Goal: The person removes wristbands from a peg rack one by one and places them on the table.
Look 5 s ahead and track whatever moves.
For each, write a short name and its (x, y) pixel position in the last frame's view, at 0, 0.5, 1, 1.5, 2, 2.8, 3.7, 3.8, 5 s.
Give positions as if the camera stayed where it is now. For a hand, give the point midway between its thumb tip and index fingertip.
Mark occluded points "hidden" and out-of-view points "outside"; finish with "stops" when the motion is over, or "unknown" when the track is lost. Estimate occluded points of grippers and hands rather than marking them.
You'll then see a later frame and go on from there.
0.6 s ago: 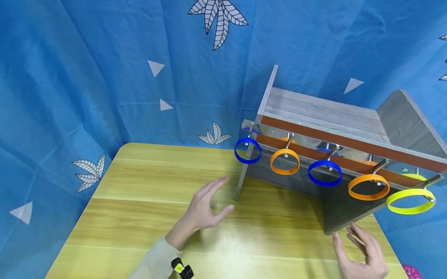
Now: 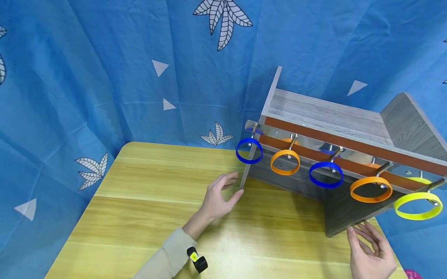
gray wooden peg rack: (328, 153) (328, 153) (328, 153) (327, 152) (326, 151) (310, 150) (287, 149) (281, 148) (247, 142)
yellow wristband: (418, 206) (418, 206) (418, 206) (418, 206) (418, 206) (394, 199) (368, 189) (362, 188) (325, 171)
orange wristband: (371, 190) (371, 190) (371, 190) (369, 189) (369, 190) (353, 186) (325, 178) (325, 178) (284, 165)
left hand: (242, 182) (246, 178) (248, 175) (248, 176) (247, 176) (237, 176) (221, 178) (218, 179) (189, 178)
right hand: (357, 222) (363, 219) (359, 217) (357, 215) (357, 216) (346, 212) (328, 205) (324, 204) (292, 191)

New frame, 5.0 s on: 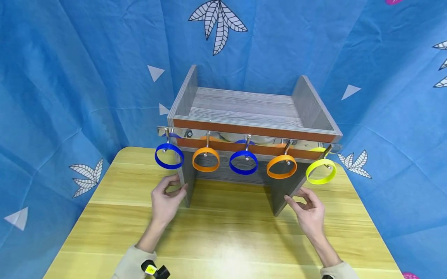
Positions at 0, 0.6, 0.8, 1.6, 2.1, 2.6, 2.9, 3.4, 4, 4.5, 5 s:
yellow wristband: (321, 171) (307, 165) (306, 165) (309, 165) stops
orange wristband: (281, 167) (270, 162) stops
right hand: (290, 192) (284, 188) (283, 187) (283, 187) (284, 186) (290, 187) (298, 189) (317, 185) (329, 171) (321, 164) (319, 166)

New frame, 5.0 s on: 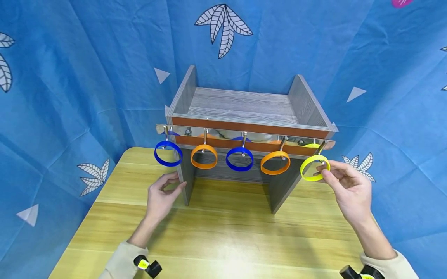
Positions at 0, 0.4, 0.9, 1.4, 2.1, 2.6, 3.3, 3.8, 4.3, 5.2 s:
yellow wristband: (315, 168) (316, 170) (317, 171) (320, 169) (330, 176) (331, 187) (315, 202) (308, 210) (301, 219) (299, 228)
right hand: (323, 168) (325, 169) (326, 168) (331, 166) (341, 173) (342, 184) (324, 199) (315, 208) (309, 216) (304, 223)

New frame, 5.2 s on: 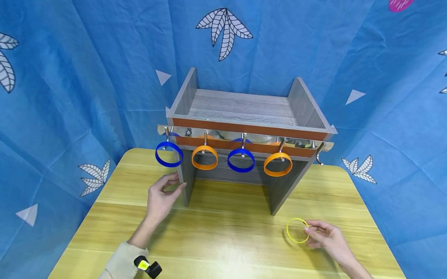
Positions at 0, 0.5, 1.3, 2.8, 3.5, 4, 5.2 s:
right hand: (304, 225) (308, 227) (309, 226) (307, 209) (302, 195) (297, 186) (286, 169)

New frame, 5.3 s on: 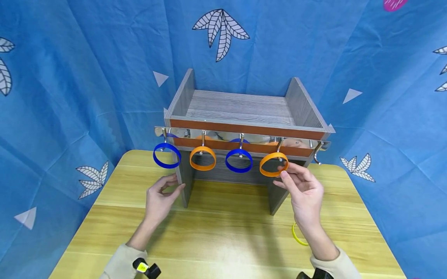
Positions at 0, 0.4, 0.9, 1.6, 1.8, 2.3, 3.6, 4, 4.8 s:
orange wristband: (274, 164) (271, 165) (272, 166) (280, 175) (281, 180) (282, 192) (277, 224) (277, 229) (275, 234)
right hand: (283, 169) (282, 168) (285, 168) (293, 176) (294, 179) (294, 192) (286, 222) (286, 226) (284, 230)

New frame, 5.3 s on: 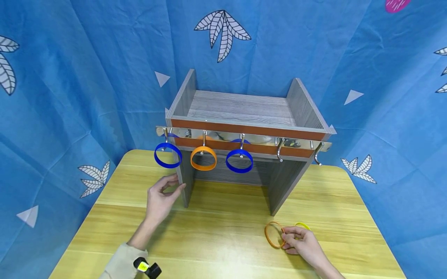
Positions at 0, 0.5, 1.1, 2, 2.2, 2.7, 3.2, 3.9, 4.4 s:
right hand: (282, 232) (284, 234) (286, 236) (282, 210) (281, 203) (271, 191) (265, 179) (255, 169) (251, 167)

